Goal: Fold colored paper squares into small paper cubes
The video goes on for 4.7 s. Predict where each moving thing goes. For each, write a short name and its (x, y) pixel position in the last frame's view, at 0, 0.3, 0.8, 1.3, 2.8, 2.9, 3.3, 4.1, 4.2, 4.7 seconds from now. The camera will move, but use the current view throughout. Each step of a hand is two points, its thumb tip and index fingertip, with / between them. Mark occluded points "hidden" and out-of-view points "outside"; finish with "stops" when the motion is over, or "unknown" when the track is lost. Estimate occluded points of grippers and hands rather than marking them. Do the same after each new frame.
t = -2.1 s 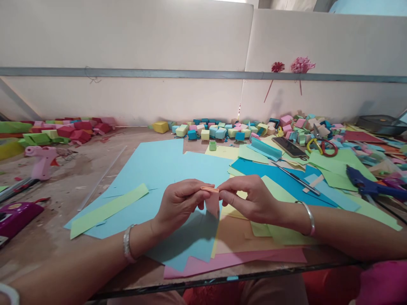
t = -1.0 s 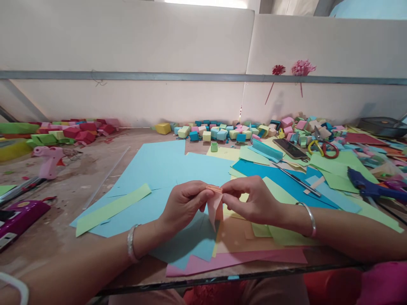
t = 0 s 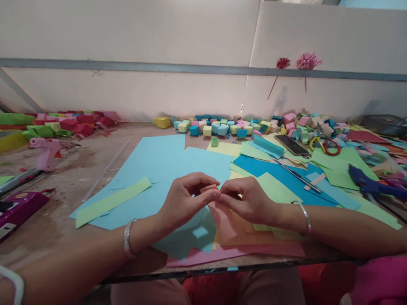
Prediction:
peach folded paper square: (219, 209) (214, 195) (216, 186) (216, 187) (213, 187) (213, 187) (221, 187) (214, 192) stops
left hand: (219, 190)/(218, 191) (212, 179)/(209, 182) (207, 182)/(208, 184) (207, 185)/(209, 184) (218, 224)/(202, 196) (218, 224)/(201, 196) (216, 223)/(211, 189) (211, 218)/(196, 206) (214, 216)/(196, 207) (218, 228)/(204, 212)
right hand: (218, 196)/(226, 205) (220, 192)/(223, 199) (231, 179)/(229, 186) (227, 180)/(231, 184) (224, 194)/(214, 191) (226, 195)/(218, 192) (242, 191)/(243, 198) (249, 190)/(245, 199) stops

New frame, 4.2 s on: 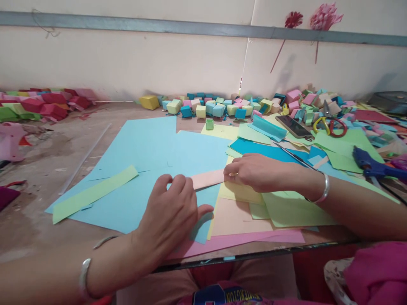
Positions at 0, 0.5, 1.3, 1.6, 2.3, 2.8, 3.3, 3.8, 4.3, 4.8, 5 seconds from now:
peach folded paper square: (209, 180) (210, 179) (211, 180) (213, 179) (220, 191) (214, 172) (205, 174) (206, 175) (210, 185) (211, 193) (214, 189)
left hand: (209, 206)/(189, 197) (214, 217)/(198, 201) (201, 192)/(197, 189) (197, 182)/(199, 180) (204, 180)/(208, 180) (196, 177)/(202, 181) (209, 181)/(200, 149) (206, 173)/(210, 172) (213, 179)/(214, 186) (216, 184)/(214, 196) (215, 189)/(216, 187)
right hand: (248, 177)/(242, 187) (246, 178)/(242, 187) (229, 176)/(230, 182) (229, 172)/(231, 177) (219, 178)/(219, 178) (226, 169)/(224, 165) (210, 184)/(218, 169) (215, 178)/(217, 173) (215, 180)/(221, 167) (219, 175)/(219, 179) (230, 151)/(233, 158)

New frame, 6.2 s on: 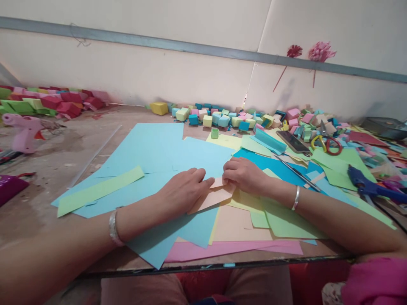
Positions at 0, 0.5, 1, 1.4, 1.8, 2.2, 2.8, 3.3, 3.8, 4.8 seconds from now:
peach folded paper square: (213, 194) (215, 192) (213, 191) (213, 177) (214, 178) (214, 175) (213, 175) (213, 174) (211, 182) (217, 182)
left hand: (203, 190)/(210, 185) (201, 189)/(208, 186) (197, 178)/(202, 172) (199, 178)/(207, 182) (211, 181)/(211, 186) (205, 175)/(207, 179) (200, 179)/(204, 179) (200, 180)/(203, 181) (198, 176)/(217, 174) (193, 177)/(202, 177)
right hand: (227, 176)/(228, 182) (238, 167)/(242, 177) (242, 179)/(226, 177) (230, 172)/(225, 174) (226, 171)/(224, 176) (226, 170)/(222, 171) (226, 177)/(231, 176) (228, 179)/(234, 177) (223, 173)/(222, 175) (231, 175)/(218, 171)

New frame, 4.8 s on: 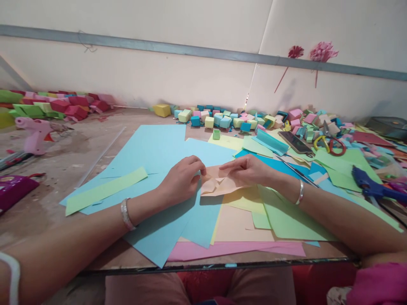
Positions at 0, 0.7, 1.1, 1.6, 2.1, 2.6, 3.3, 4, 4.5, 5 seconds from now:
peach folded paper square: (218, 182) (216, 187) (215, 187) (212, 193) (212, 193) (210, 192) (214, 177) (216, 189) (217, 193) (217, 192)
left hand: (195, 177)/(204, 177) (200, 179)/(205, 176) (199, 179)/(205, 181) (187, 182)/(195, 190) (191, 186)/(189, 197) (177, 179)/(179, 191) (213, 178)/(217, 165) (210, 184)/(210, 182) (211, 191)/(213, 186) (208, 189)/(212, 187)
right hand: (233, 175)/(219, 172) (228, 175)/(225, 162) (229, 178)/(227, 181) (225, 192)/(231, 193) (226, 192)/(232, 192) (227, 188)/(233, 191) (223, 184)/(224, 168) (229, 175)/(225, 178) (233, 174)/(230, 180) (237, 179)/(238, 185)

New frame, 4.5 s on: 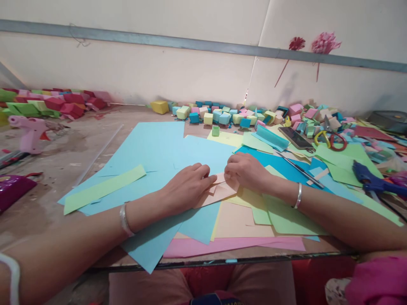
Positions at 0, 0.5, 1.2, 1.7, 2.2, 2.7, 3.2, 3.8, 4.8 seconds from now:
peach folded paper square: (217, 190) (216, 189) (211, 187) (213, 184) (215, 170) (214, 175) (218, 190) (219, 195) (224, 197)
left hand: (210, 188)/(212, 183) (208, 186)/(212, 184) (184, 194)/(180, 202) (202, 180)/(206, 168) (211, 173)/(210, 169) (211, 179)/(213, 172) (217, 182)/(218, 177) (217, 183)/(213, 189) (212, 176)/(218, 178)
right hand: (232, 171)/(229, 177) (236, 176)/(238, 182) (235, 170)/(237, 178) (232, 169)/(229, 172) (221, 172)/(230, 174) (222, 177)/(237, 182) (226, 176)/(230, 175) (224, 183)/(224, 181) (220, 178)/(222, 178)

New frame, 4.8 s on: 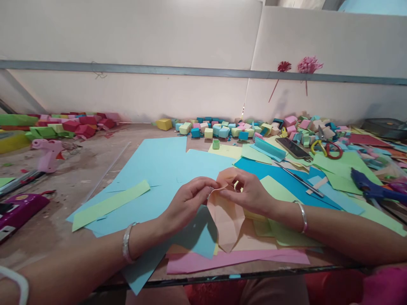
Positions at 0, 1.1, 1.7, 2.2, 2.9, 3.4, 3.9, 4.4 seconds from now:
peach folded paper square: (226, 209) (231, 223) (236, 240) (233, 238) (233, 240) (233, 241) (236, 241) (232, 244)
left hand: (214, 188)/(219, 190) (220, 202)/(218, 201) (219, 205)/(218, 208) (220, 210)/(222, 209) (217, 208)/(221, 209) (215, 209)/(219, 210) (220, 210)/(220, 214) (216, 210)/(218, 213)
right hand: (221, 190)/(223, 190) (225, 201)/(223, 200) (225, 206)/(220, 204) (216, 206)/(229, 209) (225, 205)/(229, 215) (232, 207)/(229, 209) stops

